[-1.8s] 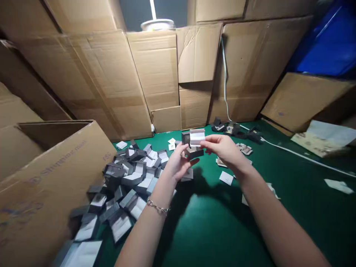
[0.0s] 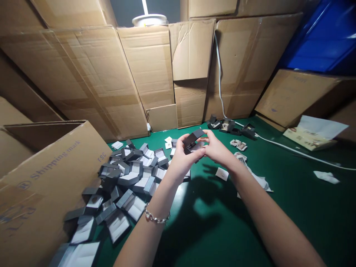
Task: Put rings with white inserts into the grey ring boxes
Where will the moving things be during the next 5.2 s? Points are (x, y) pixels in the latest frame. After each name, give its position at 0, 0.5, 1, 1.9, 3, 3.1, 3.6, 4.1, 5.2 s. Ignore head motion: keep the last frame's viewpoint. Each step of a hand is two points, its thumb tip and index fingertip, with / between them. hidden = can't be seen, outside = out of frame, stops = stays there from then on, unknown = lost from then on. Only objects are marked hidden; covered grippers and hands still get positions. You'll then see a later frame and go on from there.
grey hinged ring box: (193, 141) (193, 145) (190, 150) (204, 159) (184, 149) (185, 149) (194, 150) (194, 148) (187, 140)
flat white square card: (222, 174) (222, 174) (222, 174) (222, 174) (221, 175) (221, 174) (215, 146) (206, 144) (197, 136)
left hand: (204, 149)/(191, 135) (192, 150)/(191, 137) (191, 143)/(190, 144) (193, 160)/(197, 150) (183, 152)/(184, 146) (184, 151)/(185, 149) (201, 163)/(191, 142) (201, 159)/(190, 140) (198, 151)/(183, 134)
right hand: (197, 150)/(198, 134) (192, 151)/(186, 144) (191, 153)/(186, 146) (212, 148)/(204, 140) (224, 175)/(221, 165) (224, 177)/(216, 162) (214, 147)/(220, 147) (210, 141)/(206, 141) (205, 138)/(202, 135)

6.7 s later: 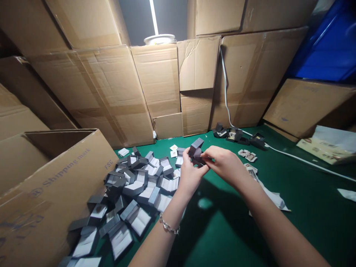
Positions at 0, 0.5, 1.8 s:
grey hinged ring box: (197, 152) (196, 149) (197, 169)
left hand: (210, 163)/(194, 148) (210, 165)/(192, 146) (179, 145)/(193, 155)
right hand: (205, 158)/(203, 159) (198, 160)/(199, 161) (217, 165)/(206, 170)

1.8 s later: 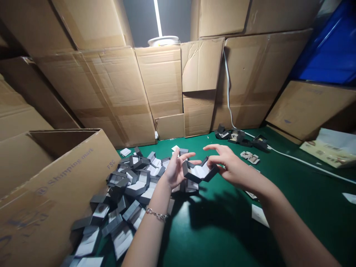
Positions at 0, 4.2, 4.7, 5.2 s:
grey hinged ring box: (200, 171) (193, 162) (189, 158) (183, 156)
left hand: (182, 146)/(195, 156) (187, 158)/(192, 154) (185, 155)/(188, 155) (181, 153)/(181, 150)

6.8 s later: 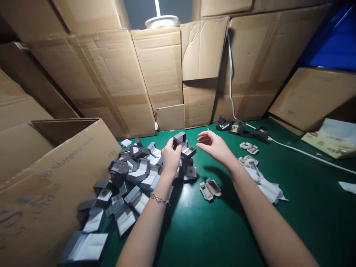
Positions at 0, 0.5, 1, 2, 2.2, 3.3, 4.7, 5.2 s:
folded white ring insert: (210, 190) (210, 190) (212, 188) (190, 147) (189, 148) (193, 150) (191, 149) (190, 150)
left hand: (178, 145)/(179, 146) (175, 144)/(177, 141) (174, 144)/(176, 142) (178, 144)/(180, 142) (176, 143)/(178, 141) (180, 142)/(181, 136) stops
right hand: (198, 145)/(199, 137) (197, 187)/(203, 174) (207, 185)/(201, 175) (189, 150)/(191, 144) (187, 153)/(188, 142) (192, 154)/(189, 145) (188, 154)/(189, 140) (187, 154)/(186, 144)

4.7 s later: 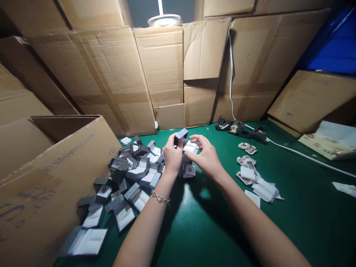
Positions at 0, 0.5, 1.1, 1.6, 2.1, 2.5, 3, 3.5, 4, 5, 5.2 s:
grey hinged ring box: (182, 142) (181, 142) (183, 141) (181, 144) (188, 139) (190, 141) (190, 142) (189, 141) (187, 140) (187, 140) (184, 139)
folded white ring insert: (191, 148) (189, 149) (191, 149) (185, 146) (188, 143) (189, 143) (189, 145) (188, 145) (186, 144) (186, 143) (184, 141)
left hand: (178, 139)/(180, 134) (178, 139)/(178, 134) (183, 139)/(180, 133) (180, 138)/(181, 139) (188, 141)/(187, 137) (189, 143)/(187, 135) (193, 148)/(185, 135) (189, 149)/(182, 134) (187, 149)/(180, 134) (186, 147)/(181, 133) (185, 145)/(178, 133)
right hand: (188, 152)/(189, 139) (186, 153)/(186, 142) (187, 150)/(186, 140) (188, 146)/(185, 140) (190, 146)/(188, 140) (194, 143)/(191, 141) (194, 147)/(191, 146) (193, 146)/(189, 145) (191, 147)/(188, 145) (191, 146)/(189, 146) (188, 150)/(186, 142)

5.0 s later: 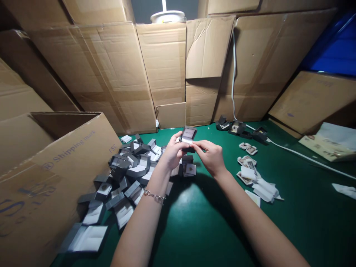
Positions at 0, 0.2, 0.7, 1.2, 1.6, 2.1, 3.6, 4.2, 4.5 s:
grey hinged ring box: (189, 139) (185, 138) (186, 139) (186, 139) (189, 139) hidden (177, 144) stops
folded white ring insert: (187, 142) (185, 140) (187, 141) (187, 142) (189, 142) hidden (176, 147) (176, 147) hidden
bunch of white square cards: (175, 137) (175, 137) (175, 137) (175, 137) (175, 137) (176, 139) (218, 163) stops
dark grey unlined ring box: (221, 126) (221, 126) (221, 126) (221, 126) (221, 126) hidden hidden (216, 130) (203, 126)
left hand: (188, 145)/(182, 132) (186, 144)/(180, 131) (185, 140)/(182, 133) (188, 145)/(180, 134) (182, 140)/(181, 134) (170, 136)/(174, 139) (186, 159)/(184, 158) (186, 158)/(184, 157) (192, 151)/(186, 141)
right hand: (192, 145)/(190, 145) (190, 148)/(187, 141) (190, 149)/(187, 141) (190, 151)/(191, 148) (191, 151)/(193, 148) (176, 152)/(174, 148) (212, 128)/(215, 128) (217, 135)/(220, 129) (204, 133)/(205, 131)

